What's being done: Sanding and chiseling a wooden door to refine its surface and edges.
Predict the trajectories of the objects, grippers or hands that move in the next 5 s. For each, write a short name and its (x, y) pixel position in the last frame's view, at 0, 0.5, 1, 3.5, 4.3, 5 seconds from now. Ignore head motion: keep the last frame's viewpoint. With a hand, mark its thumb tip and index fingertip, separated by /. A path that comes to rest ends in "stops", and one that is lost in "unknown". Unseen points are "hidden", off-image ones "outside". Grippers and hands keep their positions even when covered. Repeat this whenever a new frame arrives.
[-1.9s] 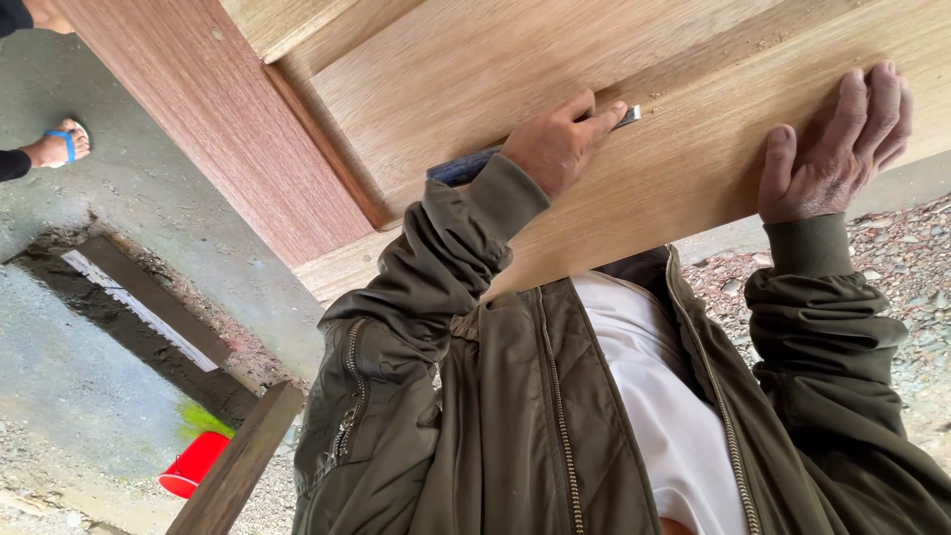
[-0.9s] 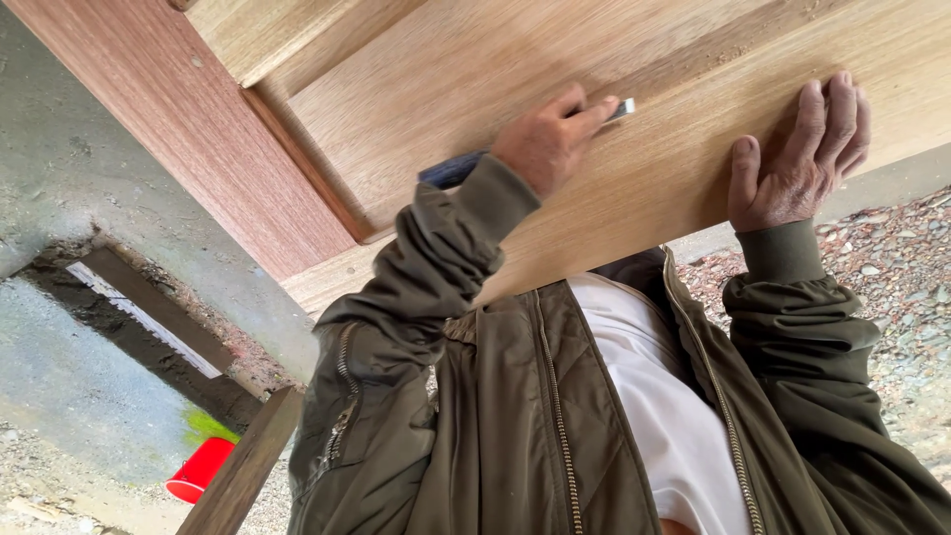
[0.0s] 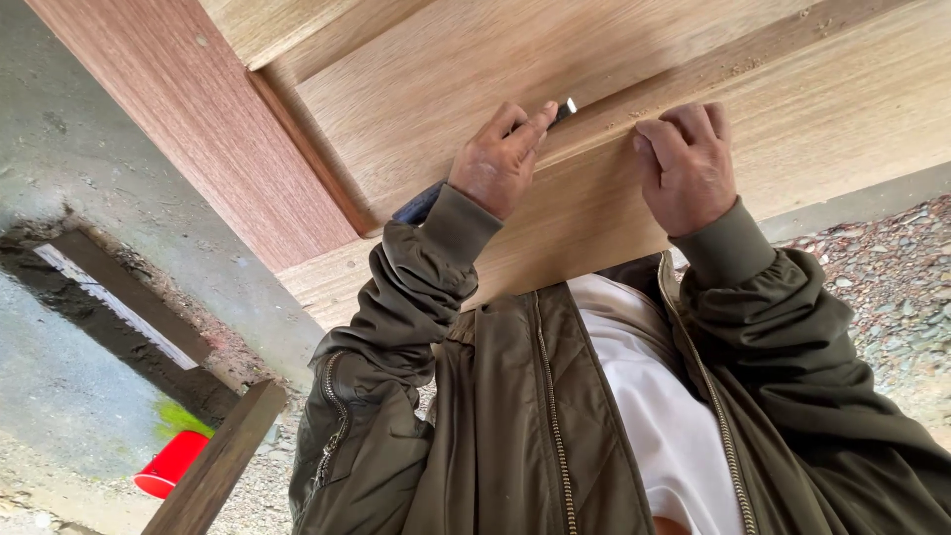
blue-handled chisel: (475, 165) (450, 190) (419, 207) (466, 10) stops
folded reddish sandpaper: hidden hidden hidden outside (786, 53) (632, 121)
left hand: (539, 136)/(553, 104) (500, 164)/(523, 131) (474, 194)/(496, 161) (713, 111)/(733, 75) (516, 166)/(514, 161) (358, 260)/(317, 270)
right hand: (647, 133)/(640, 136) (643, 121)/(652, 122) (836, 96)/(854, 103) outside (799, 48)/(793, 42) (633, 125)/(635, 118)

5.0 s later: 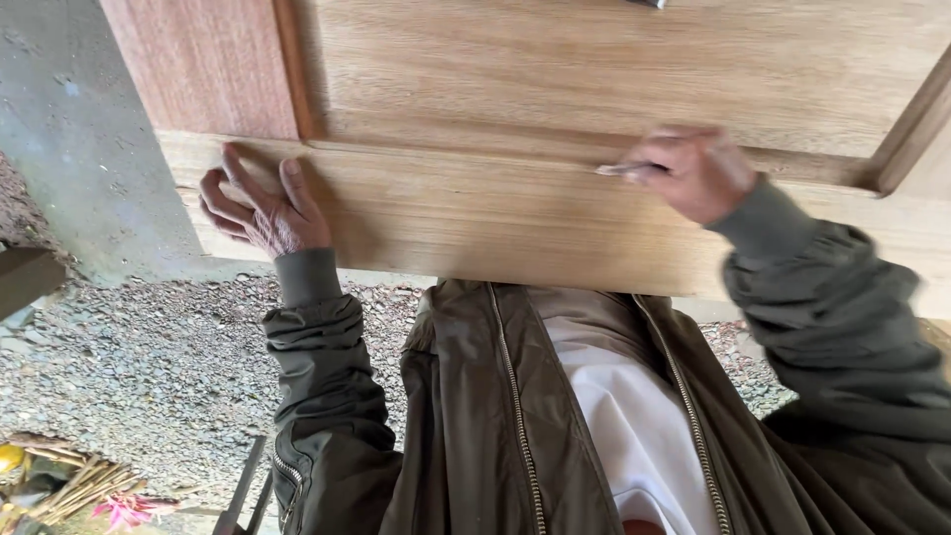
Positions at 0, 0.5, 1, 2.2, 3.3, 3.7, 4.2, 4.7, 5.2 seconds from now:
folded reddish sandpaper: (627, 168) (468, 145) (471, 147) (715, 202) (911, 199) (830, 174) (811, 157) (942, 259) (946, 267)
left hand: (288, 162)/(225, 148) (295, 162)/(229, 147) (283, 171)/(220, 153) (544, 193)/(541, 158) (822, 239)/(866, 191) (551, 179)/(525, 133) (489, 159)/(458, 122) (867, 232)/(901, 174) (905, 243)/(915, 190)
right hand: (626, 171)/(630, 166) (449, 151)/(460, 154) (435, 154)/(432, 148) (741, 212)/(733, 181) outside (873, 183)/(869, 163) (851, 178)/(851, 161) outside outside

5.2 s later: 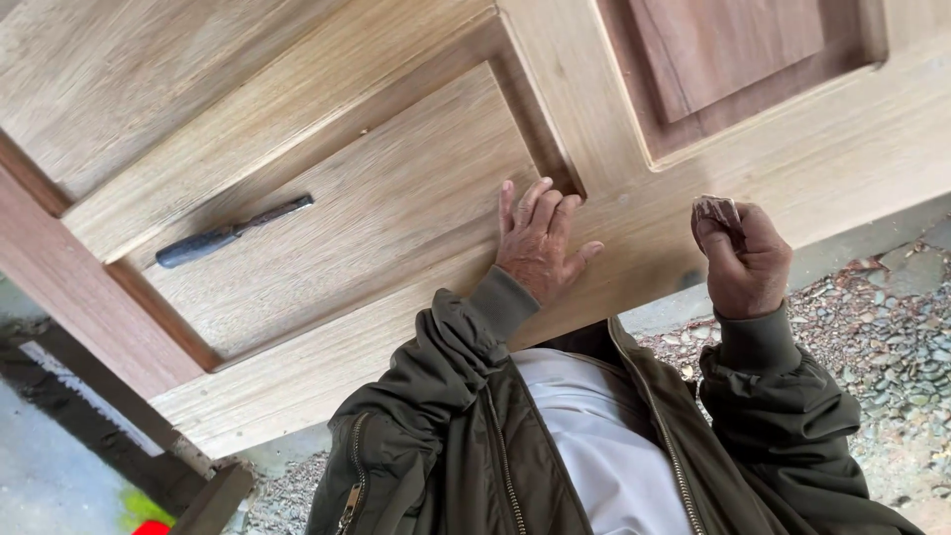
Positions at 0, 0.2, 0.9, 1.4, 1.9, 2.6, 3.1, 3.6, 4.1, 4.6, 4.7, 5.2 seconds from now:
blue-handled chisel: (233, 232) (233, 232) (233, 232) (233, 232) (226, 226) (365, 295) (434, 249) (575, 10) outside outside outside hidden
folded reddish sandpaper: (718, 217) (701, 200) (630, 167) (511, 198) (381, 236) (395, 197) stops
left hand: (601, 243)/(574, 200) (583, 230)/(565, 189) (401, 186)/(366, 141) (295, 259)/(286, 246) (228, 258)/(198, 225) (282, 400)/(236, 362) (345, 298)/(343, 296) (264, 217)/(239, 208) (236, 212)/(200, 201) (227, 214)/(197, 202) stops
right hand: (708, 219)/(705, 213) (686, 201)/(685, 209) (590, 170)/(591, 173) (464, 218)/(466, 216) (340, 278)/(329, 267) (359, 224)/(359, 219) (385, 275)/(380, 263) (491, 36)/(485, 44) outside/(525, 4) outside outside outside

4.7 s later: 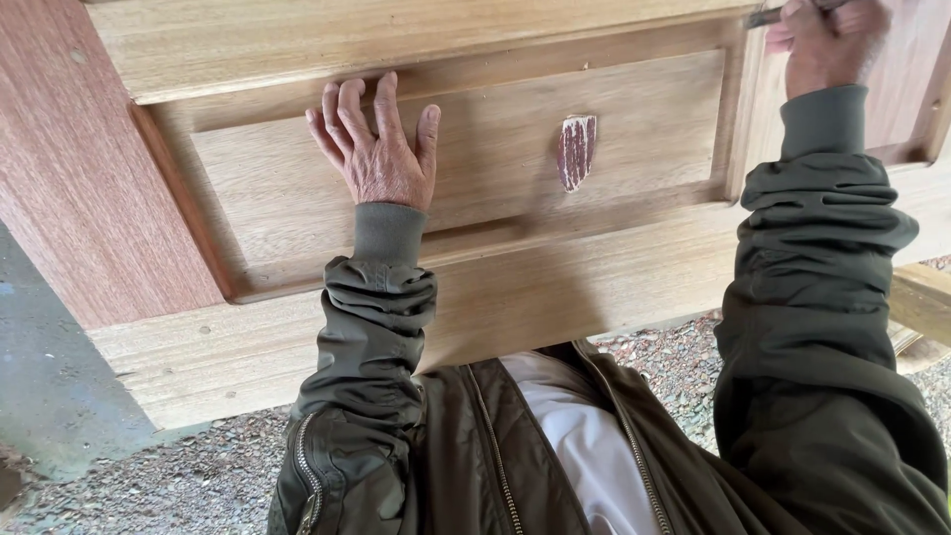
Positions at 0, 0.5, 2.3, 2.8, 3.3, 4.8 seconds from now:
blue-handled chisel: (776, 15) hidden hidden (766, 41) (763, 48) (853, 63)
right hand: (792, 5)/(786, 18) (798, 3)/(801, 31) unknown

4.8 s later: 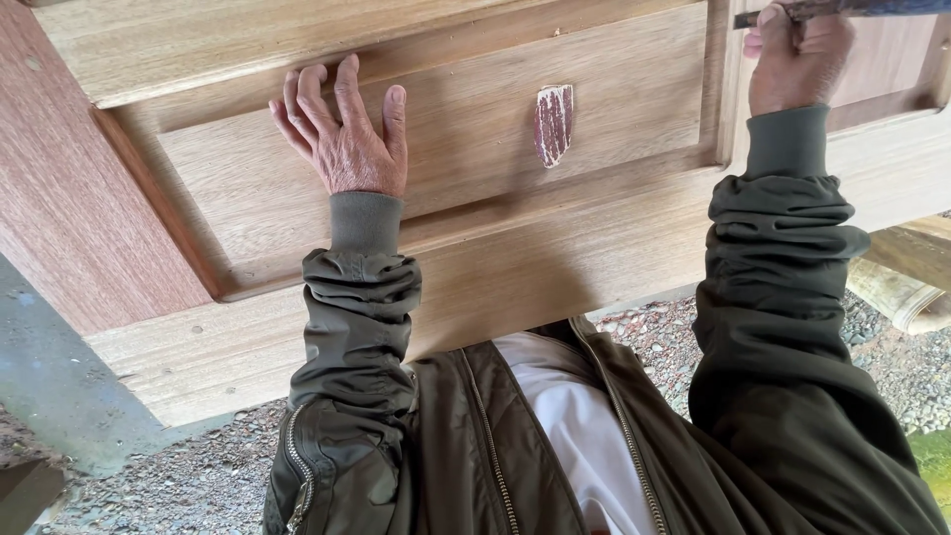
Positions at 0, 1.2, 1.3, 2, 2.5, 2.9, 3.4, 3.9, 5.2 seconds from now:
blue-handled chisel: (844, 6) (853, 14) (851, 23) (838, 45) (845, 58) (849, 64) (849, 45) (847, 71) (840, 84)
right hand: (777, 8)/(764, 14) (767, 26)/(759, 29) (771, 30)/(761, 35) (761, 52)/(760, 53) (771, 62)/(762, 67) (768, 61)/(763, 67) (768, 52)/(761, 55) (771, 75)/(762, 77) (762, 78)/(758, 79)

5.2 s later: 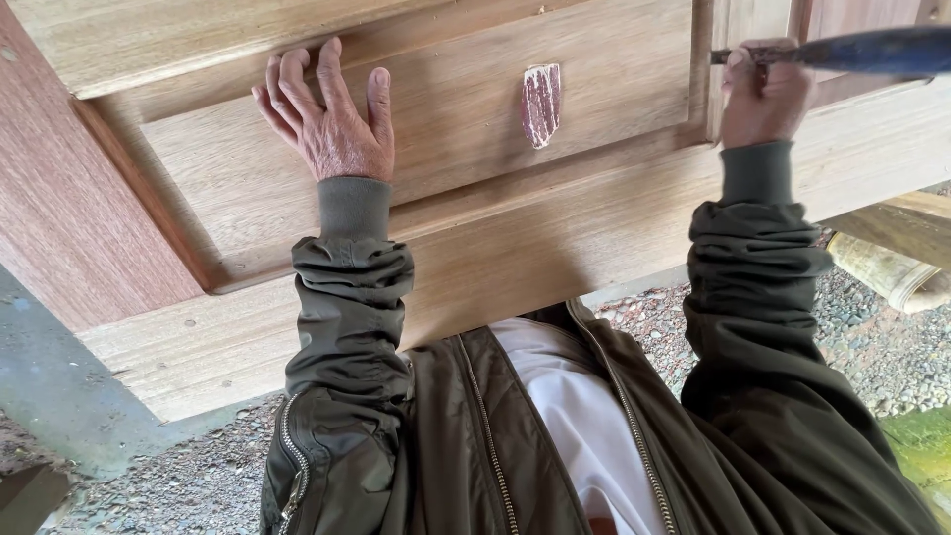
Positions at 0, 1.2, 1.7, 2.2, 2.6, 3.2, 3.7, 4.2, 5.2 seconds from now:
blue-handled chisel: (825, 55) (827, 137) (822, 148) (876, 141) (926, 69) (871, 41) stops
folded reddish sandpaper: (542, 104) (542, 104) (542, 104) (542, 104) (542, 104) (542, 104) (578, 101) (749, 129) (688, 97)
left hand: (379, 72)/(334, 45) (382, 68)/(337, 41) (383, 66)/(338, 40) (387, 66)/(339, 38) (516, 114)/(491, 71) (583, 118)/(574, 70) (607, 110)/(597, 69) (648, 159)/(621, 143) (308, 134)/(248, 145)
right hand: (746, 52)/(742, 52) (740, 131)/(738, 136) (740, 130)/(737, 136) (797, 123)/(798, 123) (878, 133)/(883, 112) (825, 141)/(818, 123) (789, 147)/(807, 125) (779, 139)/(775, 132) (695, 153)/(694, 103)

